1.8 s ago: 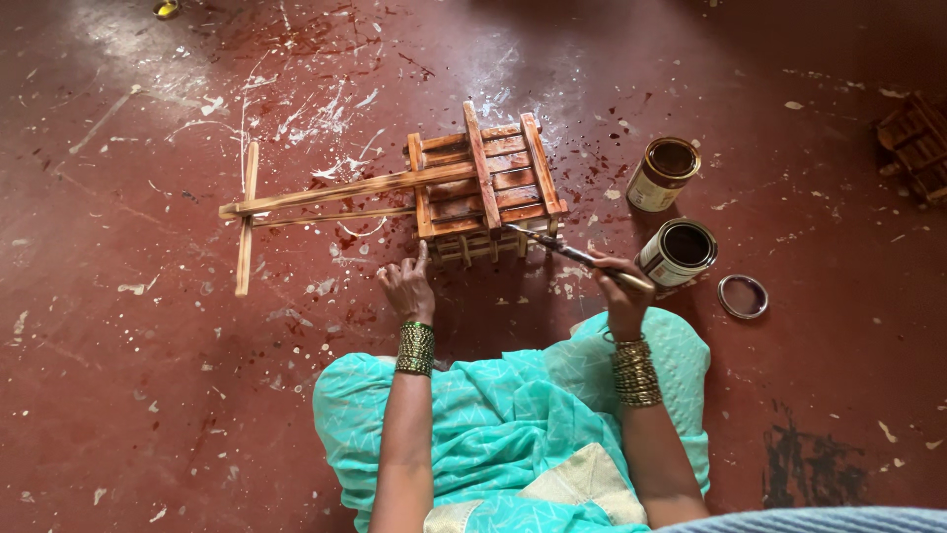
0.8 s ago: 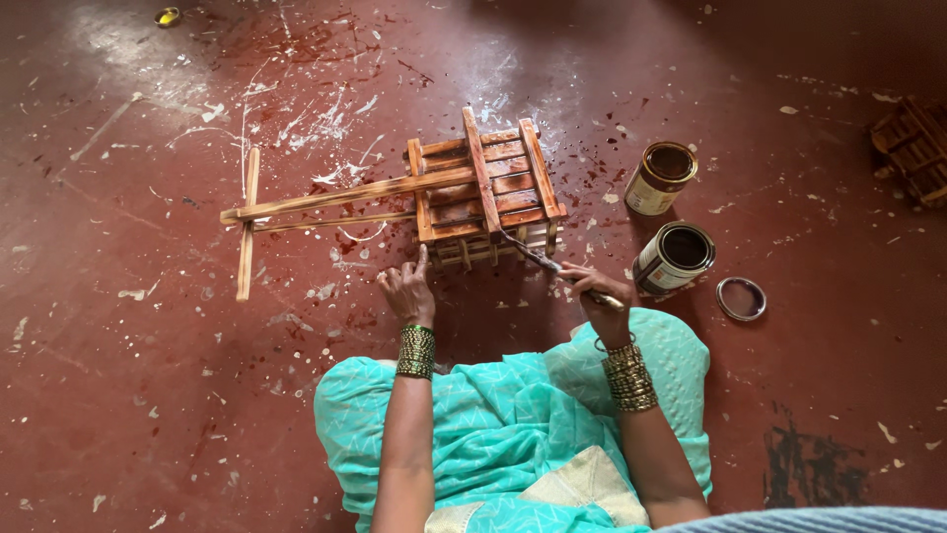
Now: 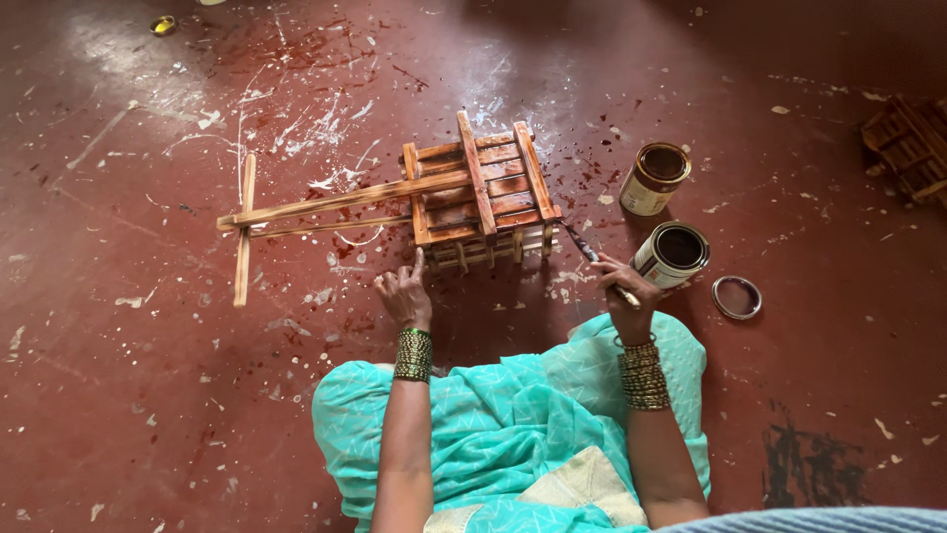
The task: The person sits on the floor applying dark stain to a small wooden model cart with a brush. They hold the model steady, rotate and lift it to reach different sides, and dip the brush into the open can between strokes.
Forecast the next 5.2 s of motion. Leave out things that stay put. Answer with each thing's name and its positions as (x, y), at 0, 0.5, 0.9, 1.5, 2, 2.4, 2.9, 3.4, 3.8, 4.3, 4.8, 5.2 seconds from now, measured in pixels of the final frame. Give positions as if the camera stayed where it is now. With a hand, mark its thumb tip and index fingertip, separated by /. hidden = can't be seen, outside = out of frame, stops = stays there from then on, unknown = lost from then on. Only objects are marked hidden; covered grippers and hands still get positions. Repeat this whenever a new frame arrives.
paintbrush: (598, 262) (581, 285) (501, 304) (481, 292) (464, 300) (459, 297) (472, 294) (461, 300) (462, 298) (466, 292) (489, 287) (525, 287)
left hand: (408, 274)/(420, 244) (408, 271)/(419, 243) (411, 270)/(420, 245) (401, 273)/(403, 252) (401, 276)/(393, 255) stops
right hand: (606, 282)/(602, 282) (580, 290)/(575, 291) (507, 332)/(506, 329) (492, 323)/(492, 324) (488, 337)/(482, 335) (480, 333)/(471, 327) (492, 326)/(483, 322) (490, 348)/(482, 341) (477, 331)/(473, 326) (487, 324)/(478, 321) (505, 319)/(501, 319) (541, 316)/(532, 317)

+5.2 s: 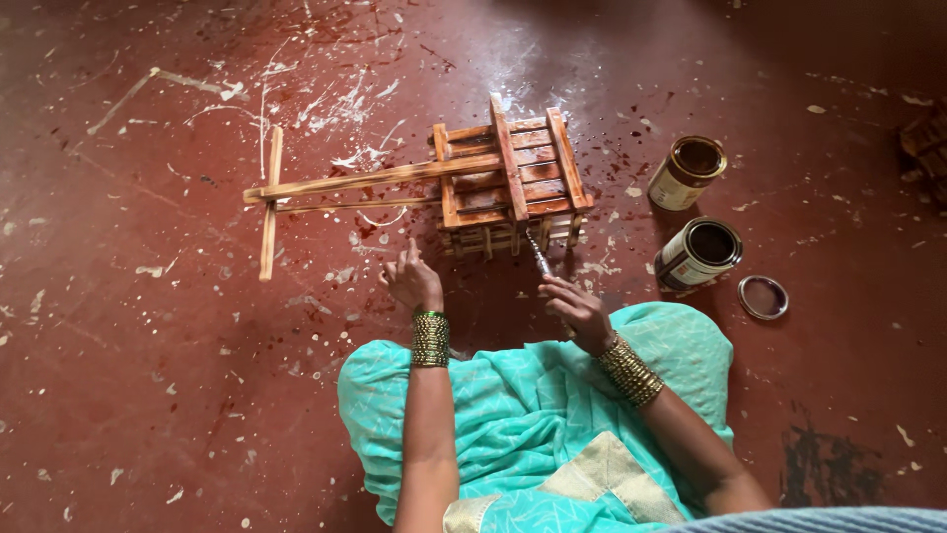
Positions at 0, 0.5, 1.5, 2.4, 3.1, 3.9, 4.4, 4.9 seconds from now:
paintbrush: (547, 277) (591, 261) (495, 229) (526, 237) (541, 145) (519, 105) (548, 174) (579, 123)
left hand: (417, 257)/(409, 236) (419, 260)/(412, 238) (422, 258)/(413, 236) (424, 257)/(415, 235) (431, 254)/(420, 230) (438, 258)/(430, 232) stops
right hand: (561, 307)/(553, 307) (607, 286)/(611, 290) (505, 241)/(506, 231) (532, 251)/(533, 241) (545, 153)/(551, 141) (513, 107)/(519, 92) (552, 181)/(553, 168) (574, 127)/(579, 112)

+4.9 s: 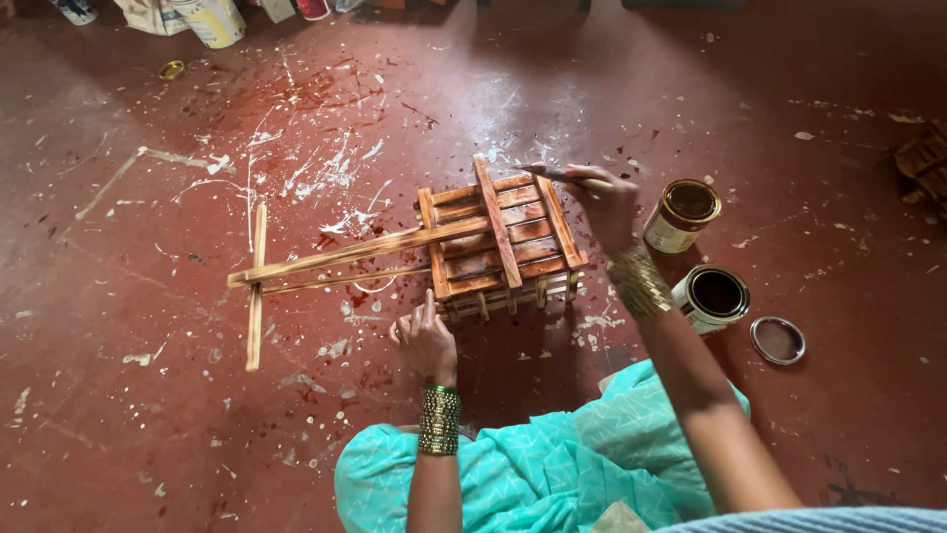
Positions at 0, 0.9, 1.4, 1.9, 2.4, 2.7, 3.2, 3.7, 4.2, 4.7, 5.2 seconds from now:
wooden model cart: (487, 237) (487, 237) (487, 237) (487, 237) (487, 237) (487, 237) (487, 237) (487, 237) (484, 237) (487, 235) (476, 197)
paintbrush: (567, 176) (548, 191) (584, 181) (596, 246) (605, 312) (636, 301) (617, 311) (644, 294) (678, 296) (692, 298) (716, 295)
left hand: (437, 316)/(428, 291) (464, 317)/(467, 292) (462, 314)/(465, 290) (458, 314)/(460, 290) (440, 320)/(440, 294) (439, 320)/(440, 296) (439, 320)/(440, 296) (359, 291)/(347, 281) (298, 236)/(317, 243) (280, 239)/(306, 238) (232, 150)/(268, 159)
right hand: (563, 180)/(566, 165) (543, 194)/(547, 183) (581, 188)/(585, 175) (601, 259)/(603, 243) (613, 330)/(615, 315) (640, 314)/(643, 302) (623, 327)/(626, 314) (655, 311)/(661, 297) (692, 312)/(699, 302) (707, 314)/(716, 301) (739, 316)/(749, 307)

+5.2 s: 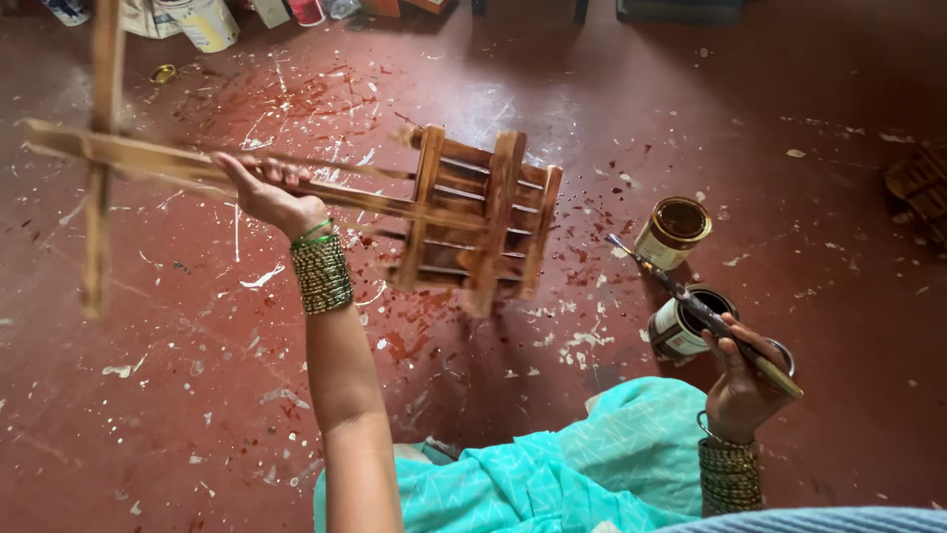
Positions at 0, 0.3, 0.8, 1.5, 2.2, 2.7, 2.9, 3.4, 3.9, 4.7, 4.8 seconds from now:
wooden model cart: (462, 216) (443, 224) (438, 240) (460, 244) (477, 244) (475, 256) (474, 260) (473, 271) stops
paintbrush: (706, 315) (707, 313) (532, 292) (546, 231) (546, 251) (570, 266) (569, 250) (556, 251) (677, 278) (743, 314) (748, 316)
left hand: (217, 161)/(253, 170) (206, 156)/(242, 164) (264, 126)/(292, 148) (395, 73)/(405, 93) (461, 72)/(464, 95) (455, 89)/(460, 110) (470, 98)/(468, 123) (464, 118)/(471, 136) (456, 132)/(462, 144) (436, 125)/(441, 145) (437, 125)/(443, 143)
right hand: (728, 338)/(738, 329) (731, 336)/(744, 330) (545, 318)/(541, 306) (551, 233)/(553, 224) (541, 258)/(541, 245) (582, 284)/(584, 268) (581, 266)/(578, 251) (569, 262)/(567, 247) (680, 292)/(681, 272) (739, 317)/(744, 305) (750, 318)/(754, 306)

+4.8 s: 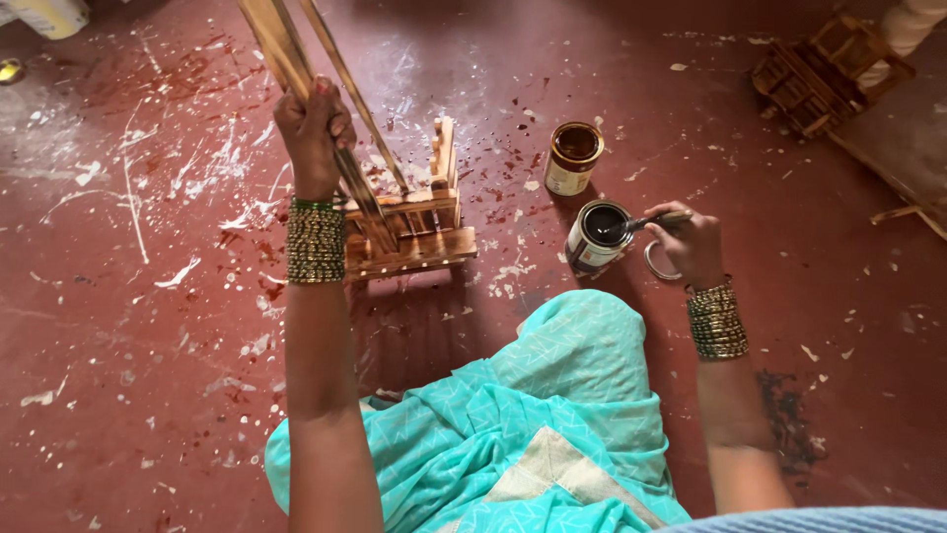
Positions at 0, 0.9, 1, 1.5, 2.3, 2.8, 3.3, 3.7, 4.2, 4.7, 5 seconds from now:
wooden model cart: (388, 225) (385, 219) (385, 219) (387, 217) (391, 217) (392, 216) (413, 215) stops
paintbrush: (647, 222) (681, 221) (686, 209) (515, 185) (504, 231) (391, 269) (366, 263) (367, 299) (364, 307) (411, 296) (389, 316)
left hand: (321, 81)/(332, 99) (331, 69)/(344, 79) (338, 64)/(346, 74) (352, 51)/(348, 78) (355, 55)/(352, 86) (362, 49)/(354, 88) (388, 51)/(378, 89) (390, 58)/(373, 95) (393, 59)/(377, 92) (396, 50)/(376, 85) (392, 49)/(378, 85)
right hand: (649, 223)/(650, 213) (682, 226)/(688, 214) (684, 214)/(693, 202) (534, 201)/(538, 183) (519, 252)/(522, 238) (404, 298)/(391, 285) (359, 309)/(351, 285) (382, 334)/(363, 317) (376, 341)/(358, 324) (423, 330)/(410, 315) (419, 355)/(395, 337)

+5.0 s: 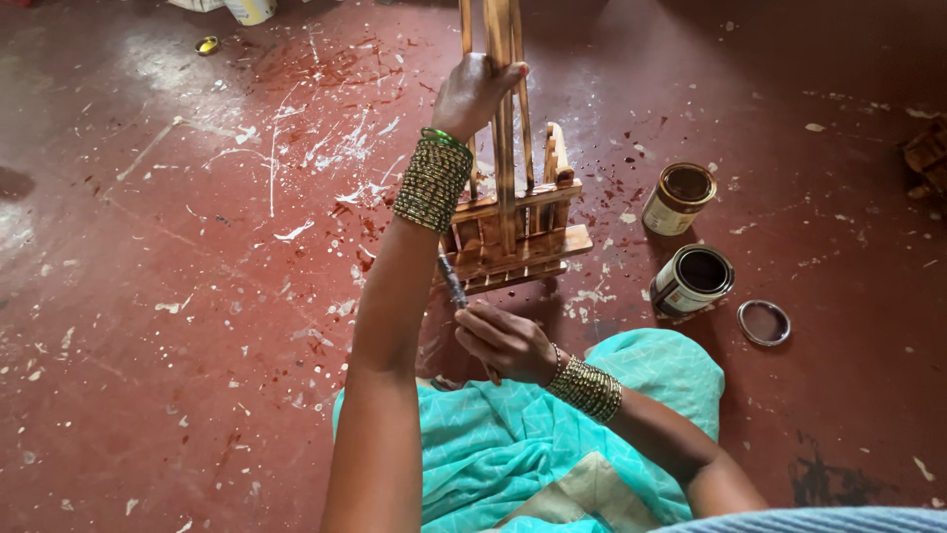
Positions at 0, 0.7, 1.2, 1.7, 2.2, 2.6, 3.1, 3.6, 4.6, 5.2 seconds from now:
wooden model cart: (506, 225) (503, 223) (505, 221) (505, 221) (507, 223) (504, 221) (503, 222) (502, 225) (446, 230) (421, 240)
paintbrush: (463, 308) (478, 298) (507, 286) (507, 287) (494, 290) (508, 297) (572, 278) (637, 262) (590, 267) (498, 281)
left hand: (524, 66)/(502, 97) (521, 64)/(501, 90) (525, 58)/(508, 82) (526, 58)/(504, 85) (526, 61)/(507, 89) (522, 59)/(505, 84) (522, 53)/(501, 77) (512, 63)/(503, 85) (282, 65)/(310, 89) (195, 131)/(229, 167)
right hand: (482, 352)/(465, 328) (488, 347)/(476, 324) (501, 314)/(504, 303) (499, 310)/(506, 307) (489, 307)/(495, 297) (509, 320)/(517, 314) (574, 298)/(585, 294) (637, 277)/(650, 278) (597, 296)/(609, 276) (515, 313)/(517, 298)

